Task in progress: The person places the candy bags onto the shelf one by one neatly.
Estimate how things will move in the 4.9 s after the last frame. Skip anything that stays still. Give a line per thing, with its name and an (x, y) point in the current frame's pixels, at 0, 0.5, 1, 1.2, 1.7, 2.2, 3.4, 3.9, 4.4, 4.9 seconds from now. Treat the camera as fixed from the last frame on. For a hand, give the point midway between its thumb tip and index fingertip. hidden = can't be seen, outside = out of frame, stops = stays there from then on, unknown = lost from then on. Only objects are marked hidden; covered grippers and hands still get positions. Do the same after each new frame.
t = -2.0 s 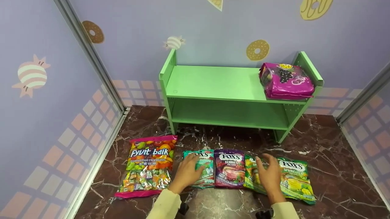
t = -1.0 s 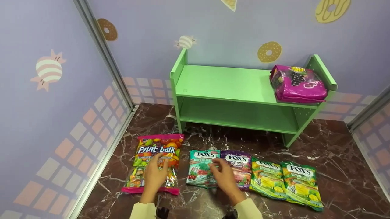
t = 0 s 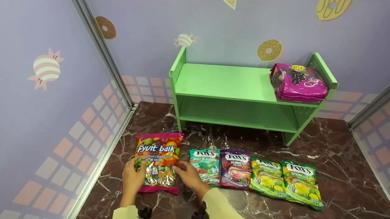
large pink-edged fruit chewy candy bag: (157, 162) (157, 163) (157, 162) (156, 163) (156, 163) (157, 163) (156, 162) (156, 160) (156, 156) (156, 153)
left hand: (140, 157) (135, 156) (134, 154) (134, 153) (136, 153) (140, 154) (137, 155) (136, 152) stops
right hand: (174, 162) (172, 161) (174, 157) (172, 158) (169, 159) (169, 161) (167, 159) (168, 157) (169, 153) (170, 151)

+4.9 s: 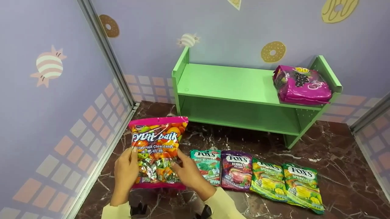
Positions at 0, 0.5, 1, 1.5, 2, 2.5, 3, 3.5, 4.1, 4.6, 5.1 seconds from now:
large pink-edged fruit chewy candy bag: (157, 153) (157, 149) (158, 145) (160, 141) (164, 136) (171, 130) (178, 124) (185, 121) (193, 117) (199, 115) (203, 113)
left hand: (134, 150) (133, 146) (134, 143) (135, 139) (139, 134) (145, 126) (151, 119) (158, 115) (166, 109) (173, 107) (177, 105)
right hand: (171, 152) (171, 149) (174, 146) (177, 143) (181, 139) (188, 134) (196, 130) (201, 127) (210, 124) (214, 122) (216, 118)

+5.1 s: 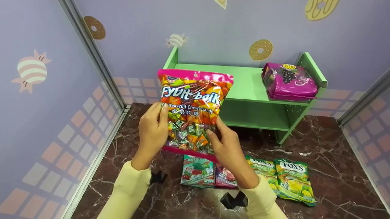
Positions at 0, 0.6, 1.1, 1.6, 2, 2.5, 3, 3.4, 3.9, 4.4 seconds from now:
large pink-edged fruit chewy candy bag: (193, 113) (196, 107) (197, 101) (197, 98) (198, 94) (198, 90) (198, 85) (198, 81) (197, 77) (196, 76)
left hand: (166, 106) (170, 100) (172, 95) (174, 91) (175, 85) (175, 79) (176, 73) (177, 68) (177, 63) (179, 59)
right hand: (207, 118) (210, 109) (211, 103) (213, 99) (213, 94) (214, 89) (214, 82) (214, 77) (212, 73) (212, 72)

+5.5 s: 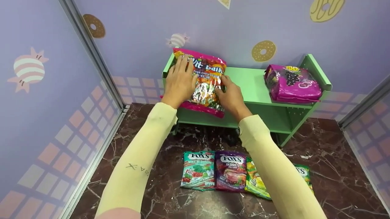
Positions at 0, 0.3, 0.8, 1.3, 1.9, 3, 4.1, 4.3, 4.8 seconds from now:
left hand: (193, 64) (194, 69) (198, 71) (198, 70) (202, 73) (202, 71) (216, 86) (217, 89) (218, 98)
right hand: (216, 78) (216, 79) (216, 82) (209, 84) unknown

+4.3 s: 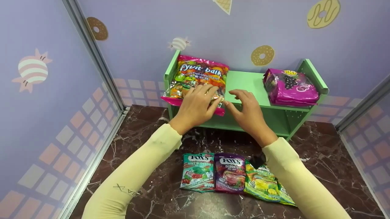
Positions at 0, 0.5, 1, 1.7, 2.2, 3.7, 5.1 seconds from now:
left hand: (217, 92) (219, 101) (223, 112) (238, 120) (250, 130) (267, 148) (277, 180)
right hand: (224, 95) (232, 104) (241, 113) (263, 126) (271, 132) (294, 151) (305, 174)

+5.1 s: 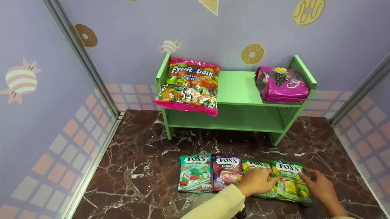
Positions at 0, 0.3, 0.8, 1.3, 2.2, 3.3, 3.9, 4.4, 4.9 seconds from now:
left hand: (273, 177) (277, 179) (276, 184) (274, 183) (275, 185) (287, 185) (288, 182) (286, 180) (280, 177)
right hand: (301, 168) (300, 174) (298, 178) unknown

